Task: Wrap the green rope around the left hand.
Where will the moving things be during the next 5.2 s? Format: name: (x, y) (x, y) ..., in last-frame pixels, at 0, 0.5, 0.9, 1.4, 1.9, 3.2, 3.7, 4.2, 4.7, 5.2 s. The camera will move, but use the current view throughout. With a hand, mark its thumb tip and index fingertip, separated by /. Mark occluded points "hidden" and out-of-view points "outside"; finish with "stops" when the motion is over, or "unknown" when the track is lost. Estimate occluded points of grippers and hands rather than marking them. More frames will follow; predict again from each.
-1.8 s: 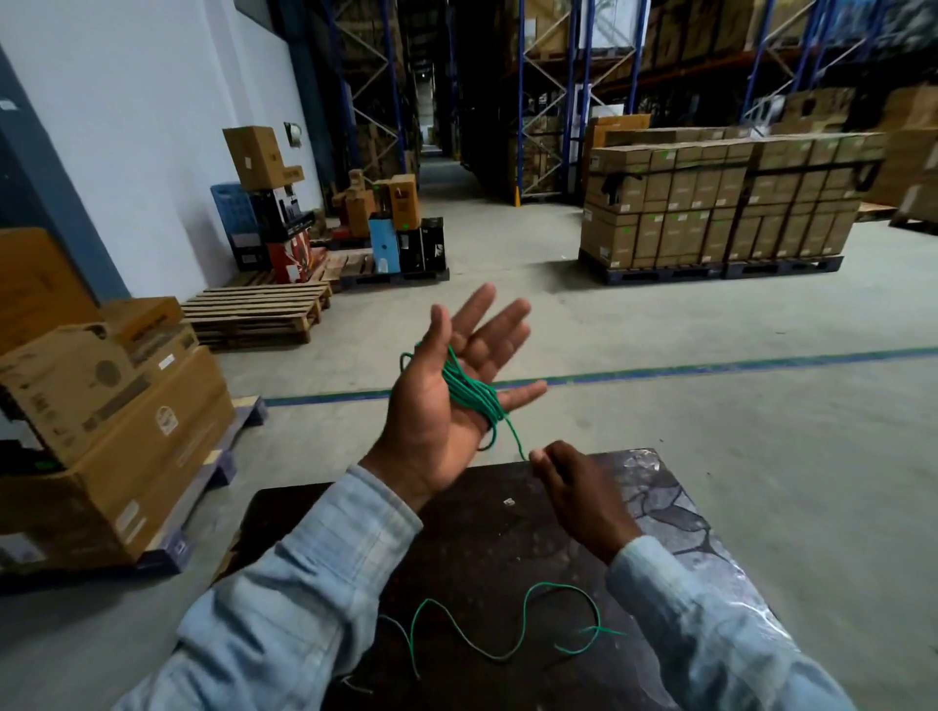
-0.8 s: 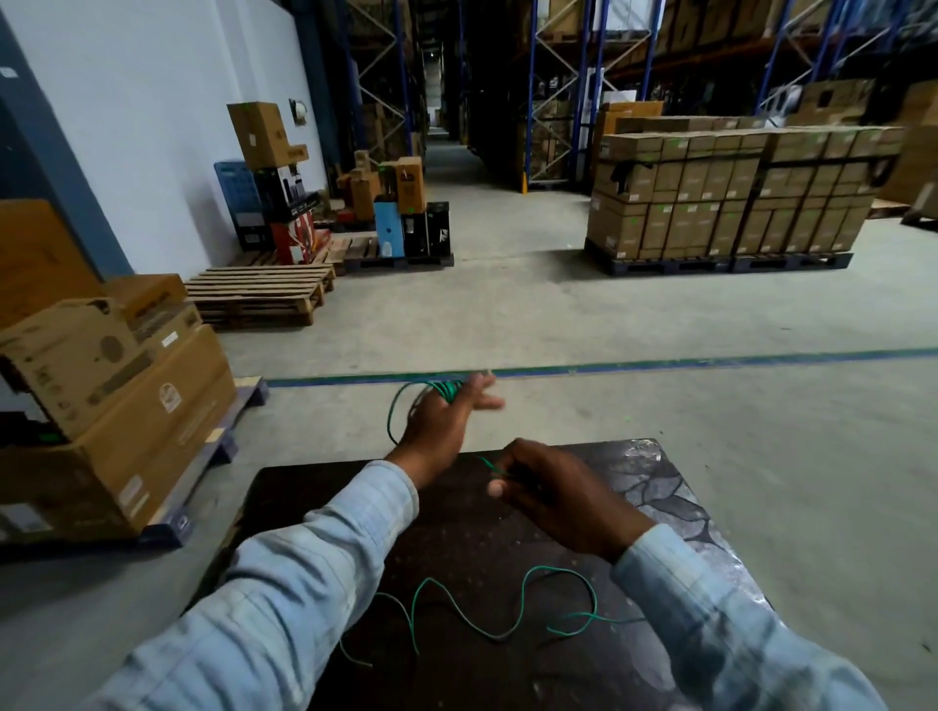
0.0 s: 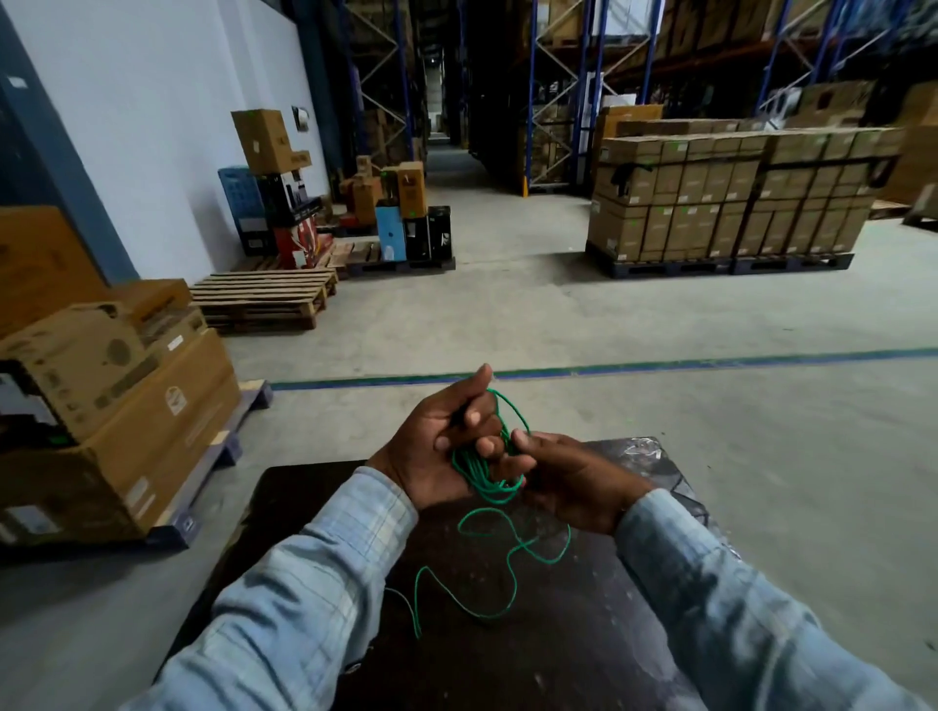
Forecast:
green rope: (487, 469) (499, 430) (447, 386) (524, 452) (454, 387) (483, 423) (521, 506) (468, 368) (519, 454) (483, 370)
left hand: (497, 374)/(485, 427) (480, 339)/(504, 355) (487, 372)/(492, 393) (572, 433)/(577, 478) (461, 321)/(491, 328) (525, 409)/(530, 455) (558, 431)/(505, 476) (461, 291)/(469, 340) (569, 447)/(541, 514) (496, 318)/(537, 349)
right hand: (509, 429)/(486, 451) (507, 413)/(487, 431) (520, 503)/(510, 503) (516, 434)/(508, 434) (490, 496)/(497, 494) (525, 467)/(529, 467) (543, 385)/(560, 419) (514, 482)/(514, 490) (536, 431)/(553, 426) (503, 479)/(502, 492)

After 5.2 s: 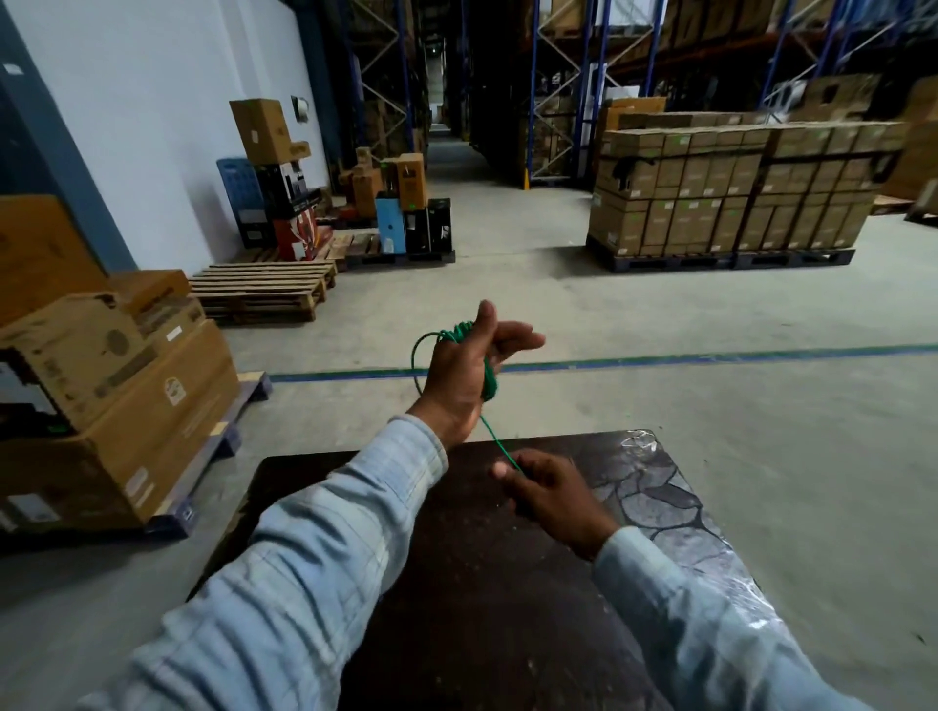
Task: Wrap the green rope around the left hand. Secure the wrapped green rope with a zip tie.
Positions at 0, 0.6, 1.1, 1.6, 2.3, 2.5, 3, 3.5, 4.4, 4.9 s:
green rope: (476, 359) (523, 492) (467, 371) (487, 438) (429, 658) (422, 654) (368, 618) (351, 613) (376, 586) (441, 418)
black zip tie: hidden hidden hidden hidden hidden hidden hidden hidden (447, 586) (525, 406)
left hand: (490, 307)/(530, 338) (549, 421)/(503, 463) (506, 349)/(520, 387) (531, 435)/(513, 475) (482, 614)/(462, 653) (428, 568)/(415, 626) (369, 525)/(351, 579) (401, 572)/(384, 618) (423, 616)/(418, 626) (471, 376)/(500, 403)
right hand: (496, 467)/(495, 480) (531, 422)/(516, 405) (502, 476)/(492, 466) (508, 471)/(504, 488) (449, 559)/(450, 592) (466, 602)/(465, 609) outside/(431, 696) (430, 697)/(435, 677) (453, 584)/(456, 578) (519, 390)/(536, 367)

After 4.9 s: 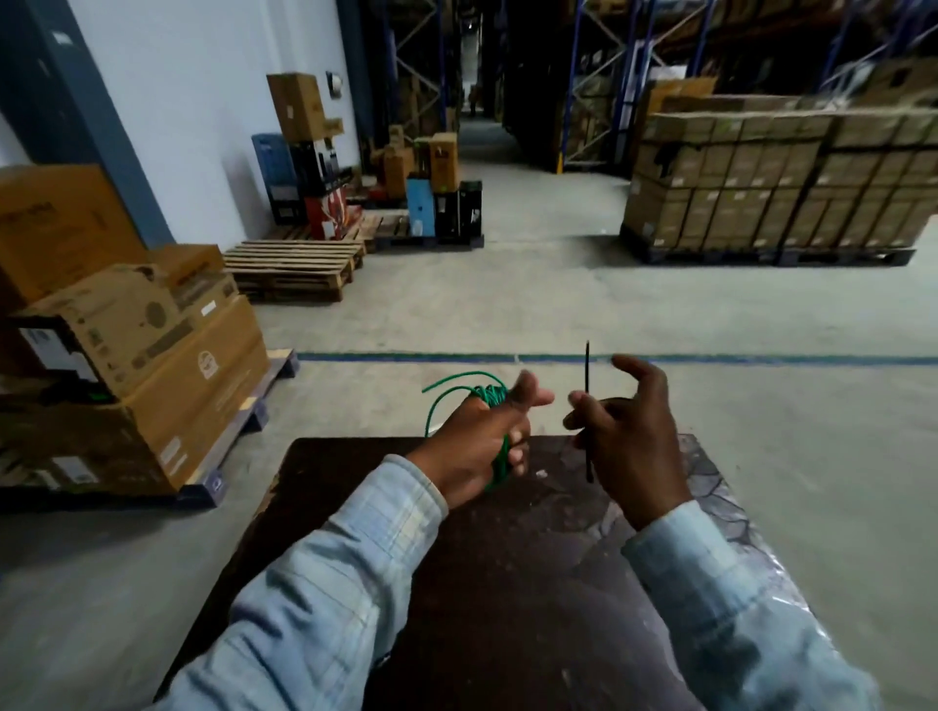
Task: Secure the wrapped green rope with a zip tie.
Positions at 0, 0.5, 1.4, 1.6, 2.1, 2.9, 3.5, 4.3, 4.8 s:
green rope: (495, 418) (519, 412) (540, 474) (545, 560) (540, 564) (523, 508) (550, 503) (556, 512) (592, 511)
black zip tie: (588, 410) (552, 393) (558, 424) (568, 529) (564, 498) (558, 442) (572, 431) (554, 427) (559, 417)
left hand: (532, 375)/(557, 404) (505, 360)/(555, 397) (555, 466)/(563, 467) (556, 518)/(571, 479) (523, 527)/(523, 502) (511, 462)/(519, 464) (533, 454)/(546, 446) (540, 444)/(556, 438) (584, 507)/(585, 465)
right hand: (582, 393)/(603, 368) (528, 423)/(524, 420) (547, 463)/(546, 470) (546, 497)/(544, 491) (541, 535)/(534, 528) (543, 455)/(531, 453) (550, 439)/(536, 459) (551, 455)/(533, 449) (545, 446)/(534, 457)

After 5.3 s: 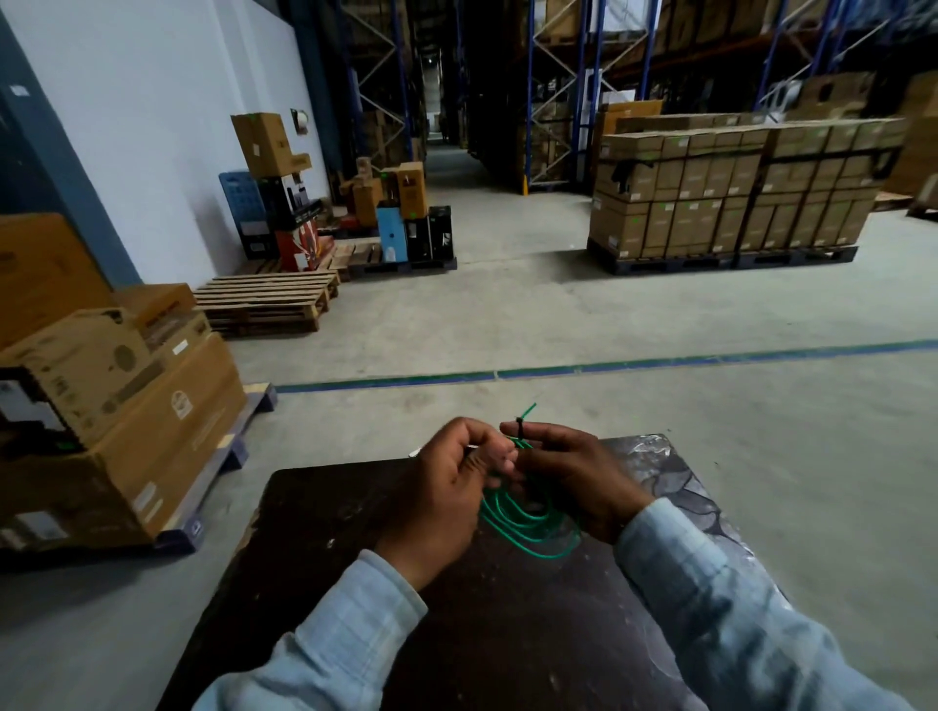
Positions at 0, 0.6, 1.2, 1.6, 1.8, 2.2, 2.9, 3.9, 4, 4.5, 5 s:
black zip tie: (520, 432) (499, 426) (510, 420) (525, 419) (527, 416) (527, 415) (522, 419) stops
left hand: (506, 438)/(505, 448) (507, 442)/(505, 441) (502, 424)/(499, 411) (513, 429)/(516, 410) (518, 424)/(521, 409) (520, 414)/(523, 400) (518, 417)/(517, 407) (517, 423)/(520, 411) (517, 424)/(520, 413) (514, 423)/(515, 409) (512, 418)/(513, 405)
right hand: (508, 459)/(498, 433) (511, 437)/(497, 411) (509, 433)/(491, 432) (522, 429)/(498, 420) (521, 425)/(505, 419) (527, 418)/(509, 406) (525, 423)/(507, 407) (522, 422)/(505, 408) stops

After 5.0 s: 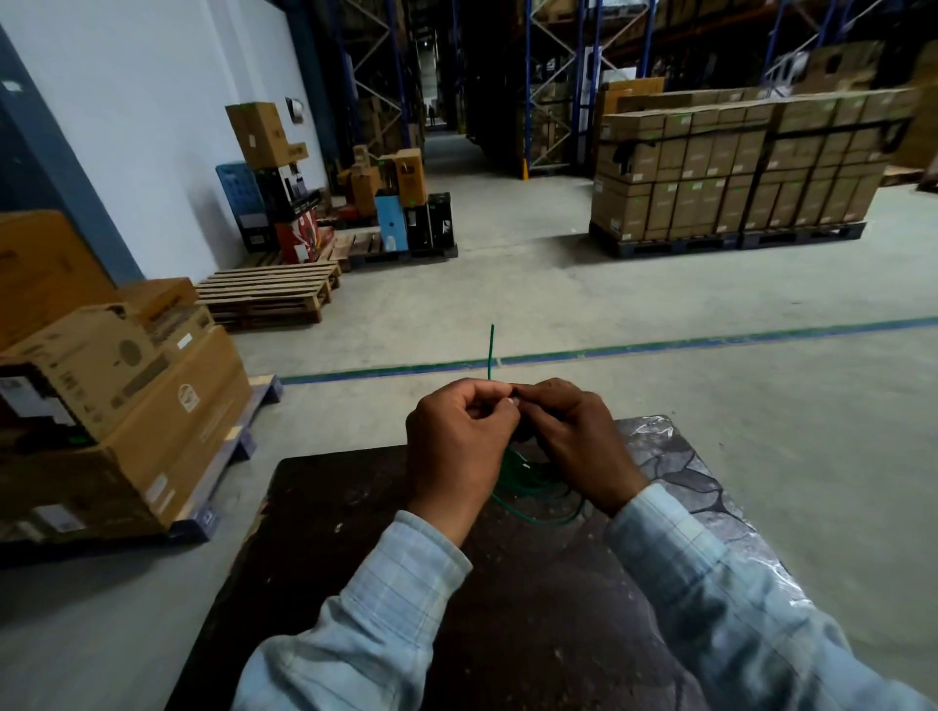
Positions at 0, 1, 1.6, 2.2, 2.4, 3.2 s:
green rope: (533, 481) (524, 484) (522, 487) (505, 476) (498, 484) (498, 615)
black zip tie: (514, 397) (506, 431) (498, 415) (483, 388) (478, 399) (504, 584)
left hand: (511, 397)/(512, 385) (507, 409)/(507, 410) (497, 390)/(498, 395) (462, 338)/(465, 345) (469, 354)/(460, 352) (469, 599)/(472, 589)
right hand: (516, 402)/(502, 395) (506, 434)/(495, 432) (505, 413)/(484, 423) (495, 417)/(469, 420) (486, 433)/(470, 432) (512, 596)/(510, 581)

